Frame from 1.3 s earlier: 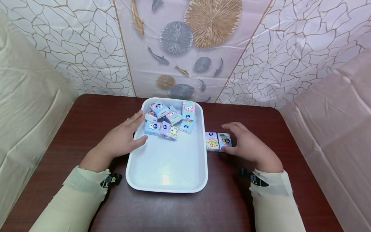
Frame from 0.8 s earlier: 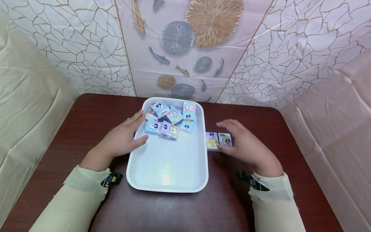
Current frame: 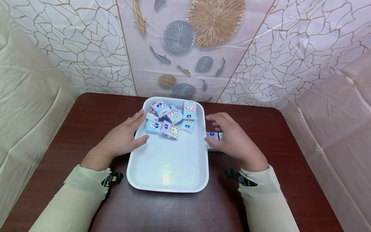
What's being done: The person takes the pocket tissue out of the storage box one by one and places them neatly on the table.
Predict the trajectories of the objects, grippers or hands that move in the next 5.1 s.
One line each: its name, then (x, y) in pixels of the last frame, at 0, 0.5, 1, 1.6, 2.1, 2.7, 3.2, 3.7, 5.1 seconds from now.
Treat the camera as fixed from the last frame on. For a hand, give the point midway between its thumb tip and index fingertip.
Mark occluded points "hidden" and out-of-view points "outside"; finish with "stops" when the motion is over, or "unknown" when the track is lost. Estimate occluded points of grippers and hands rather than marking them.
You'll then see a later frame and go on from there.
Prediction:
right hand: (210, 129) (203, 126) (200, 123) (199, 118) (196, 114) (195, 112) (194, 114) (193, 112) (192, 111)

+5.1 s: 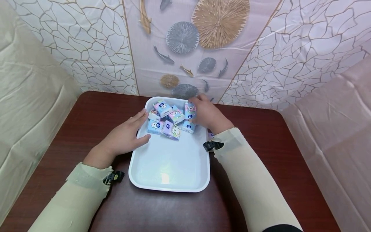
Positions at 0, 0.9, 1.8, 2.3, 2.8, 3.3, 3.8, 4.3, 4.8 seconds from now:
blue and pink tissue pack with white cartoon: (190, 111) (189, 111) (189, 111) (191, 112) (195, 114) (203, 120) (212, 126) (221, 133) (234, 139)
right hand: (194, 111) (194, 111) (193, 111) (194, 111) (199, 113) (207, 120) (215, 126) (225, 132) (237, 138)

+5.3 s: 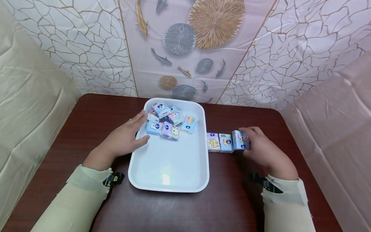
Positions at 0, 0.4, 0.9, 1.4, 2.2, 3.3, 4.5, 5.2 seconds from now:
right hand: (244, 139) (244, 141) (242, 143) (241, 142) (239, 143) (235, 143) (222, 139) (206, 139)

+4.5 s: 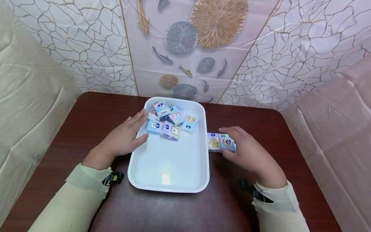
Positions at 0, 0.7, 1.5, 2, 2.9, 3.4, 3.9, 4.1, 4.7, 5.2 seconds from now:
right hand: (223, 139) (207, 139) (198, 129) (195, 123) stops

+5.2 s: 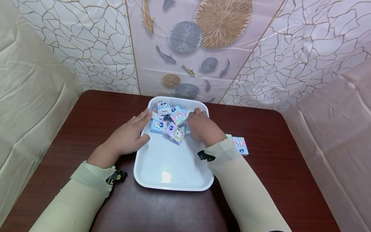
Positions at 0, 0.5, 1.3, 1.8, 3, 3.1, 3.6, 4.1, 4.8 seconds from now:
light blue tissue pack with yellow cartoon: (188, 126) (192, 125) (205, 125) (217, 129) (240, 139) (243, 141) (251, 143) (252, 145) (251, 146)
right hand: (196, 124) (199, 124) (212, 124) (224, 128) (245, 138) (246, 139) (256, 140) (257, 144) (254, 145)

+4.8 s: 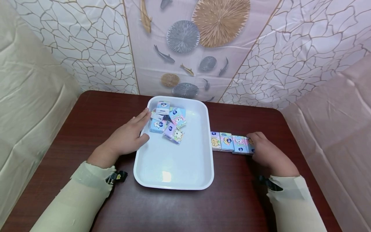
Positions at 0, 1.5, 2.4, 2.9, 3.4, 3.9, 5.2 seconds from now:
right hand: (254, 144) (233, 136) (209, 135) (198, 136) (189, 135) (182, 131) (178, 130)

